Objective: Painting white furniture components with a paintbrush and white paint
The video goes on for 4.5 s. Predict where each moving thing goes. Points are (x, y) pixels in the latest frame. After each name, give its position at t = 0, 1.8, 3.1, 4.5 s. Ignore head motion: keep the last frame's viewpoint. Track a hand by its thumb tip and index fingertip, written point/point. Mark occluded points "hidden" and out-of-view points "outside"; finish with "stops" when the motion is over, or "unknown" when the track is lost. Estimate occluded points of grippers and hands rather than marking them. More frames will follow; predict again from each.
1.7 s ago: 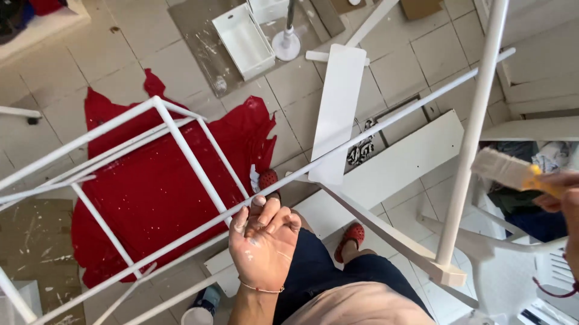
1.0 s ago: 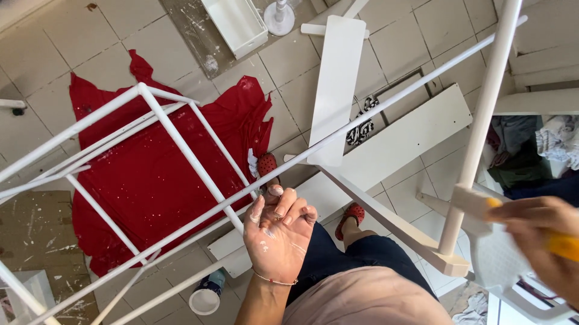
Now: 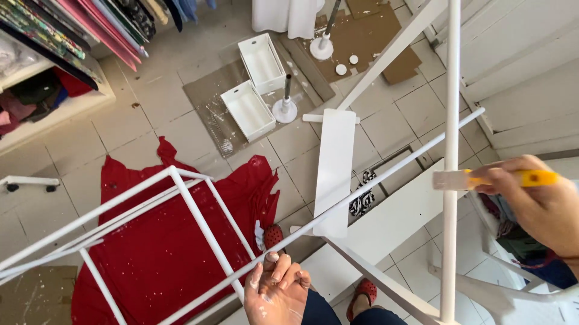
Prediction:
yellow-handled paintbrush: (484, 179) (478, 275) outside (542, 323)
left hand: (261, 262)/(273, 259) (296, 274)/(308, 275) outside outside
right hand: (502, 170)/(498, 174) (475, 283)/(472, 284) outside outside

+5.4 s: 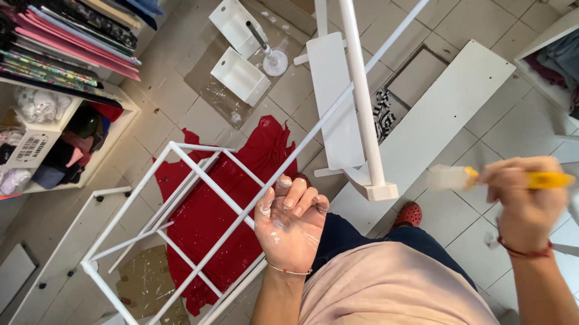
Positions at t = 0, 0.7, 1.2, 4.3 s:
yellow-handled paintbrush: (489, 179) (502, 172) (526, 197) (453, 304)
left hand: (274, 191)/(283, 190) (271, 191)/(280, 190) (304, 175)/(319, 178) outside
right hand: (513, 170)/(515, 176) (541, 167)/(540, 174) (539, 193)/(526, 195) (465, 312)/(455, 304)

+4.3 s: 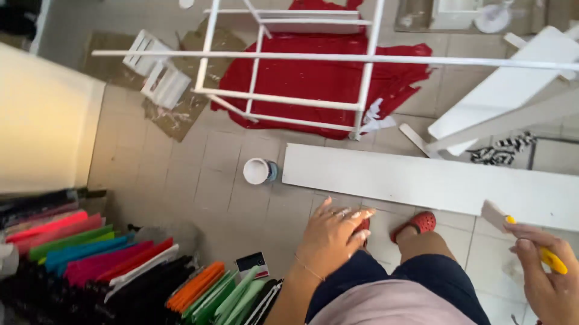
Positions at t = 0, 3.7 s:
yellow-handled paintbrush: (520, 233) (415, 113)
left hand: (369, 236)/(374, 217) (345, 228)/(332, 230)
right hand: (526, 244)/(519, 236) (421, 121)/(420, 117)

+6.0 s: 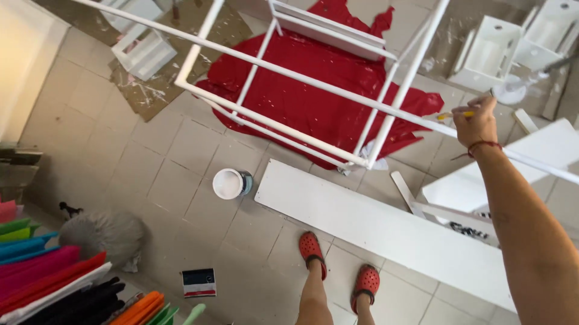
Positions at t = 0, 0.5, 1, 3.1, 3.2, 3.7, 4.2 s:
yellow-handled paintbrush: (451, 116) (445, 113) (450, 194) hidden (417, 280) (430, 308) outside
right hand: (462, 114)/(472, 107) (456, 112)/(459, 102) (454, 196)/(468, 189) unknown

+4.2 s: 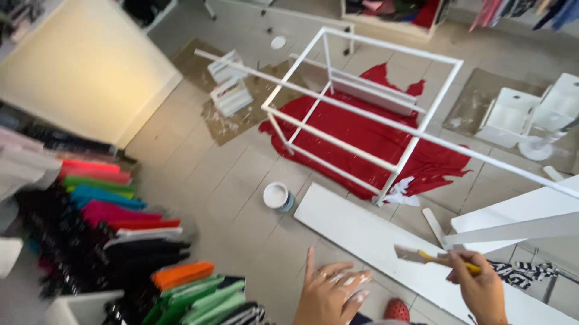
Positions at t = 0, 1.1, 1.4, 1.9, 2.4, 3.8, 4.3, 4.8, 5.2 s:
yellow-handled paintbrush: (432, 259) (443, 263) (439, 268) (440, 271) (436, 269) (432, 267) stops
left hand: (365, 291)/(369, 275) (378, 289)/(384, 277) (365, 294)/(371, 279) (373, 293)/(380, 282) (379, 302)/(385, 290) (375, 298)/(379, 289) stops
right hand: (452, 255)/(451, 253) (455, 262)/(452, 262) (449, 264)/(446, 266) (452, 271)/(450, 269) (453, 266)/(450, 268) (448, 266)/(444, 266) stops

